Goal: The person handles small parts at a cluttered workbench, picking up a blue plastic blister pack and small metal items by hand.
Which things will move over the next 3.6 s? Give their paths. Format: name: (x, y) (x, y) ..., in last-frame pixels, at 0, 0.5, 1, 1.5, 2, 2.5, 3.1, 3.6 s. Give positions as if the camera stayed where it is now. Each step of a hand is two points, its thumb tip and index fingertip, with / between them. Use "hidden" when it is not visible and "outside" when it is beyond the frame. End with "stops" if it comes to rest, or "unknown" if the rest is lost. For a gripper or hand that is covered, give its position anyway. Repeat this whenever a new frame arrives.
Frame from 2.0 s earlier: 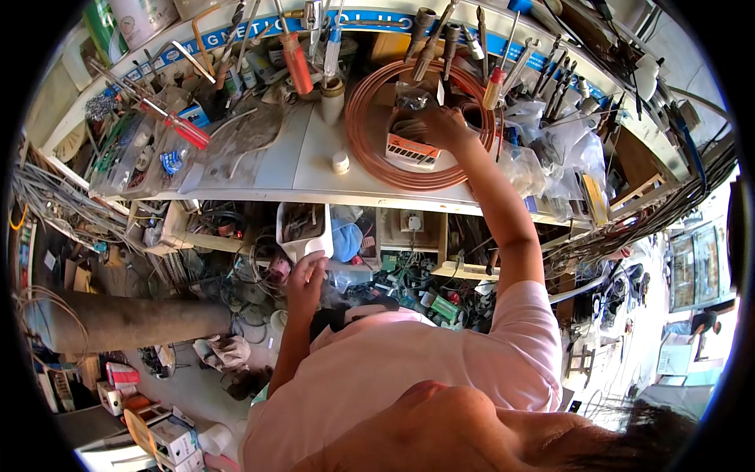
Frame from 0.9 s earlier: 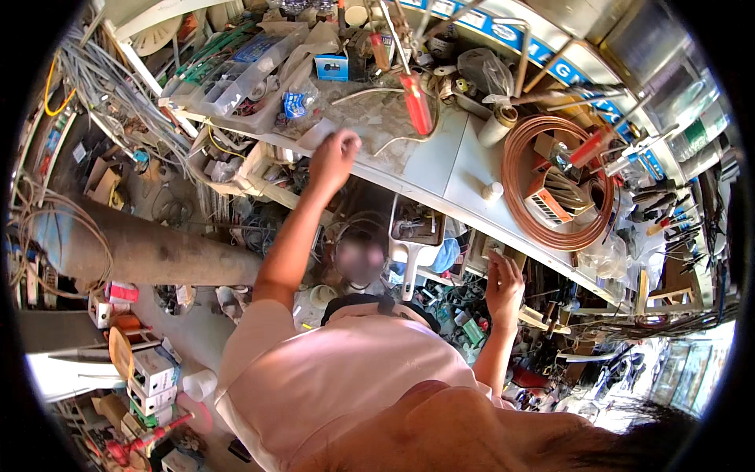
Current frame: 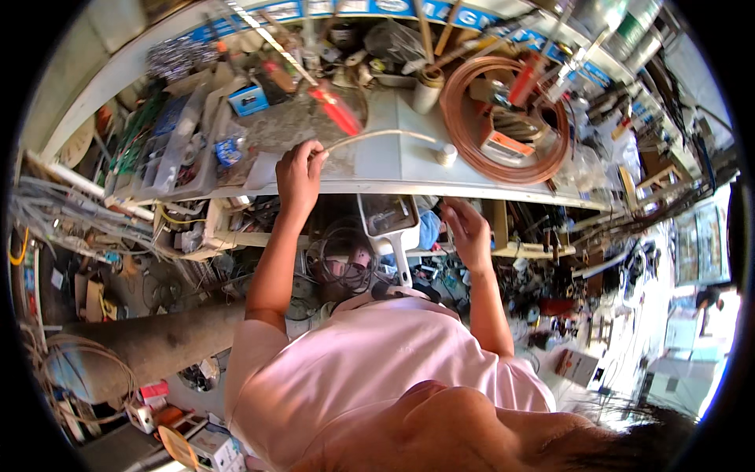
white cable piece: (381, 132) (428, 196) (444, 227) (454, 238) (488, 254) (511, 265) hidden hidden
white cable piece: (363, 104) (363, 104) (363, 104) (363, 104) (363, 104) (356, 130) (344, 116) (342, 97)
left hand: (325, 153)/(319, 151) (390, 195)/(383, 185) (437, 219)/(435, 209) (450, 230)/(447, 215) (357, 176)/(352, 167) (320, 159)/(310, 154) (310, 153)/(301, 152) (312, 158)/(311, 156)
right hand: (449, 212)/(448, 197) (479, 213)/(472, 210) (463, 237)/(455, 247) (475, 248)/(466, 255) (522, 313)/(521, 314) (537, 285)/(532, 288) (472, 352)/(472, 355) (473, 273)/(472, 276)

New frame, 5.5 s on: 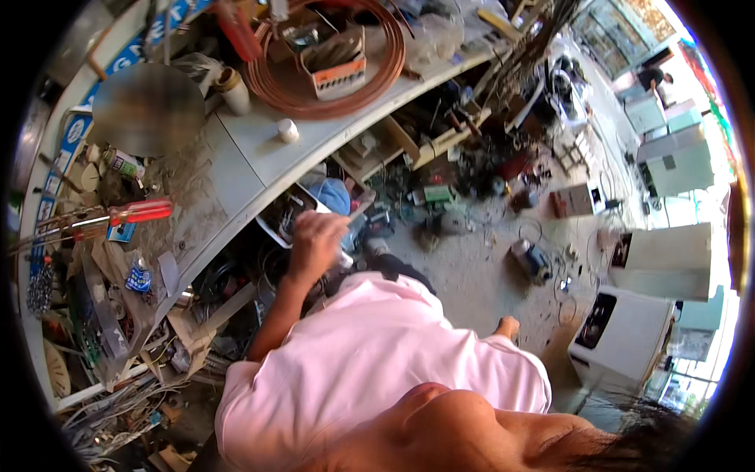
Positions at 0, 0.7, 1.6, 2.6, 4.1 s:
white cable piece: hidden (569, 199) hidden hidden (353, 133)
white cable piece: hidden (570, 216) hidden hidden (357, 137)
left hand: (343, 232)/(343, 223) (334, 219)/(334, 203) (352, 215)/(351, 195) (336, 226)/(332, 209) (370, 151)/(380, 147)
right hand: (503, 308)/(503, 310) (588, 226)/(601, 221) (602, 181)/(606, 172) (454, 175)/(455, 172) (396, 134)/(383, 133)

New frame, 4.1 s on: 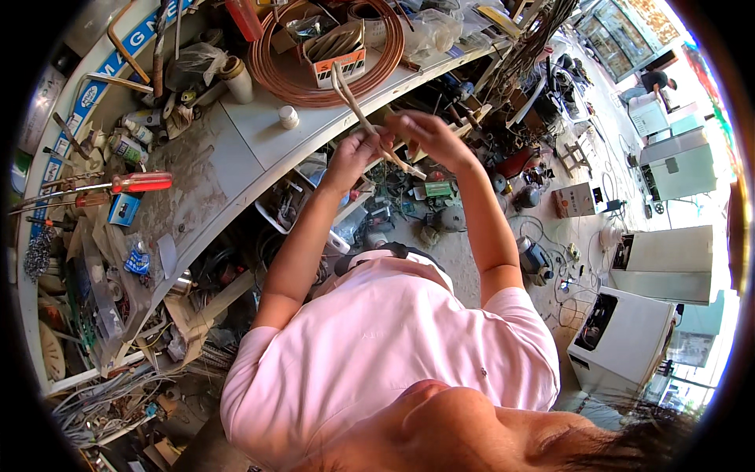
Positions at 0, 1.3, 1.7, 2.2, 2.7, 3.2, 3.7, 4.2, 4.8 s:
white cable piece: (360, 118) (328, 129) (321, 132) (247, 153) (294, 130) (305, 139) (308, 137) (329, 141) (347, 144)
white cable piece: (363, 123) (323, 129) (319, 135) (243, 155) (290, 131) (301, 140) (305, 138) (326, 142) (351, 151)
left hand: (376, 137)/(386, 134) (344, 155)/(351, 159) (327, 154)/(342, 167) (261, 182)/(273, 194) (295, 162)/(305, 177) (305, 166)/(317, 177) (309, 165)/(320, 178) (320, 159)/(332, 175) (328, 150)/(348, 169)
right hand: (401, 119)/(389, 119) (433, 133)/(430, 143) (405, 137)/(410, 152) (529, 158)/(527, 166) (537, 187)/(525, 196) (529, 221)/(540, 220) (543, 235)/(551, 234) (546, 197)/(555, 196) (396, 133)/(395, 125)

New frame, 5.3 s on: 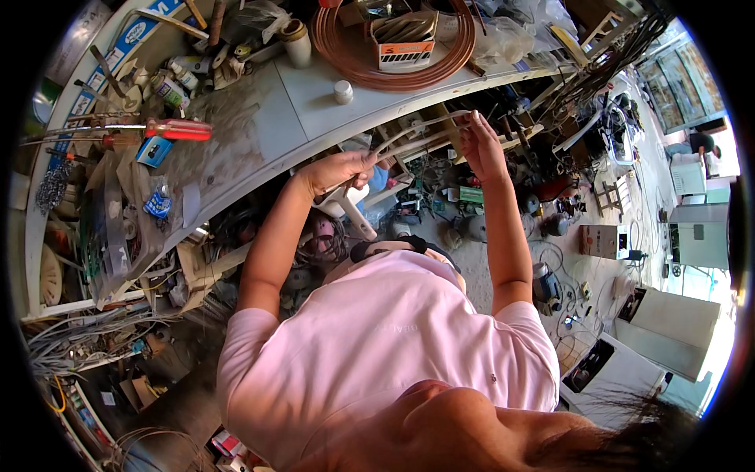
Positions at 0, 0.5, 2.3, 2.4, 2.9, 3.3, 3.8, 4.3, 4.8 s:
white cable piece: (401, 135) (427, 147) (371, 137) (373, 139) (370, 133) (385, 146) (415, 30) (393, 30) hidden
white cable piece: (405, 146) (430, 154) (371, 142) (373, 143) (371, 138) (385, 150) (416, 34) (395, 34) hidden
left hand: (375, 155)/(384, 171) (393, 176)/(399, 178) (321, 109)/(334, 121) (322, 114)/(339, 127) (330, 118)/(345, 119) (351, 152)/(351, 154) (315, 187)/(316, 182) (314, 215)/(317, 209) (327, 201)/(327, 196)
right hand: (476, 112)/(461, 112) (498, 109)/(490, 115) (365, 164)/(381, 130) (380, 147)/(388, 132) (398, 141)/(396, 131) (408, 146)/(406, 135) (440, 36)/(438, 27) (401, 30)/(399, 23) (403, 32)/(398, 16)

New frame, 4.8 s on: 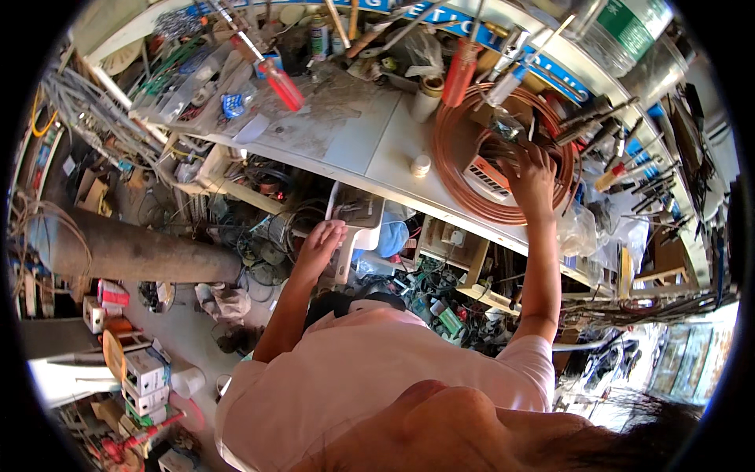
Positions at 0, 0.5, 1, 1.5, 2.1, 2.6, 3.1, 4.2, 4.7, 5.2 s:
blue plastic blister pack: (232, 105) (232, 105) (232, 105) (232, 105) (238, 102) (306, 154) (305, 183) (307, 217) (315, 218) (329, 216)
small white paper card: (251, 129) (251, 129) (251, 129) (243, 127) hidden hidden hidden (317, 203) (320, 213) (334, 211)
left hand: (336, 228)/(342, 224) (330, 219)/(337, 215) (258, 159)/(254, 149) (243, 134)/(240, 130) (248, 109)/(243, 109) (291, 165)/(287, 164) (300, 194)/(292, 189) (310, 208)/(318, 206) (317, 221)/(319, 214) (327, 223)/(329, 212)
right hand: (504, 162)/(513, 146) (411, 225)/(411, 213) (371, 147)/(372, 136) (375, 149)/(380, 141) (374, 149)/(377, 145) (330, 160)/(325, 157) (324, 184)/(323, 177) (327, 217)/(319, 215) (333, 212)/(336, 203) (336, 220)/(339, 220)

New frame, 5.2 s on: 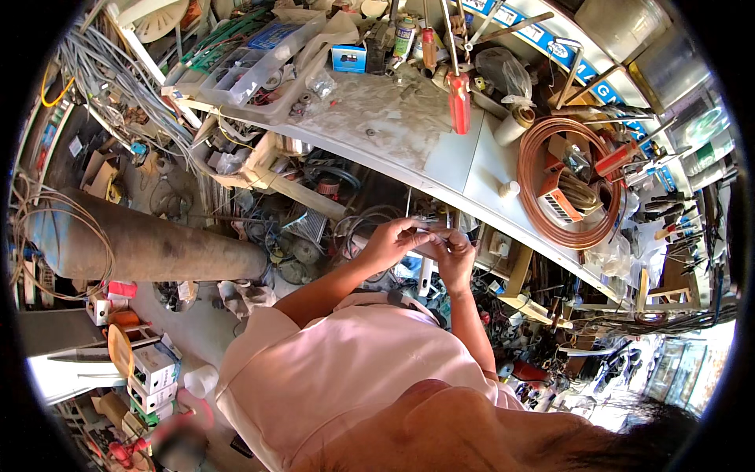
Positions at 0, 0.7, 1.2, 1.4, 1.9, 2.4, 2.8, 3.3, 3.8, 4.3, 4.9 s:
blue plastic blister pack: (432, 232) (436, 238) (430, 237) (431, 239) (435, 245) (439, 243) (440, 241) (437, 234) (440, 238) (437, 246) (441, 251)
small white paper card: (432, 227) (437, 233) (430, 233) (431, 234) (434, 242) (439, 239) (441, 239) (436, 232) (440, 236) (436, 245) (440, 249)
left hand: (424, 238)/(423, 226) (422, 230)/(429, 228) (428, 236)/(428, 227) (432, 240)/(429, 228) (432, 240)/(432, 236) (436, 249)/(438, 243) (436, 244)/(442, 229) (427, 236)/(436, 225) (433, 240)/(437, 230) (429, 244)/(435, 240) (428, 247)/(435, 246)
right hand: (431, 236)/(433, 235) (445, 238)/(438, 231) (436, 239)/(434, 236) (439, 240)/(438, 238) (445, 246)/(445, 247) (450, 242)/(447, 237) (444, 249)/(446, 233) (446, 241)/(449, 229) (449, 247)/(447, 236) (445, 256)/(444, 248) (449, 261)/(445, 254)

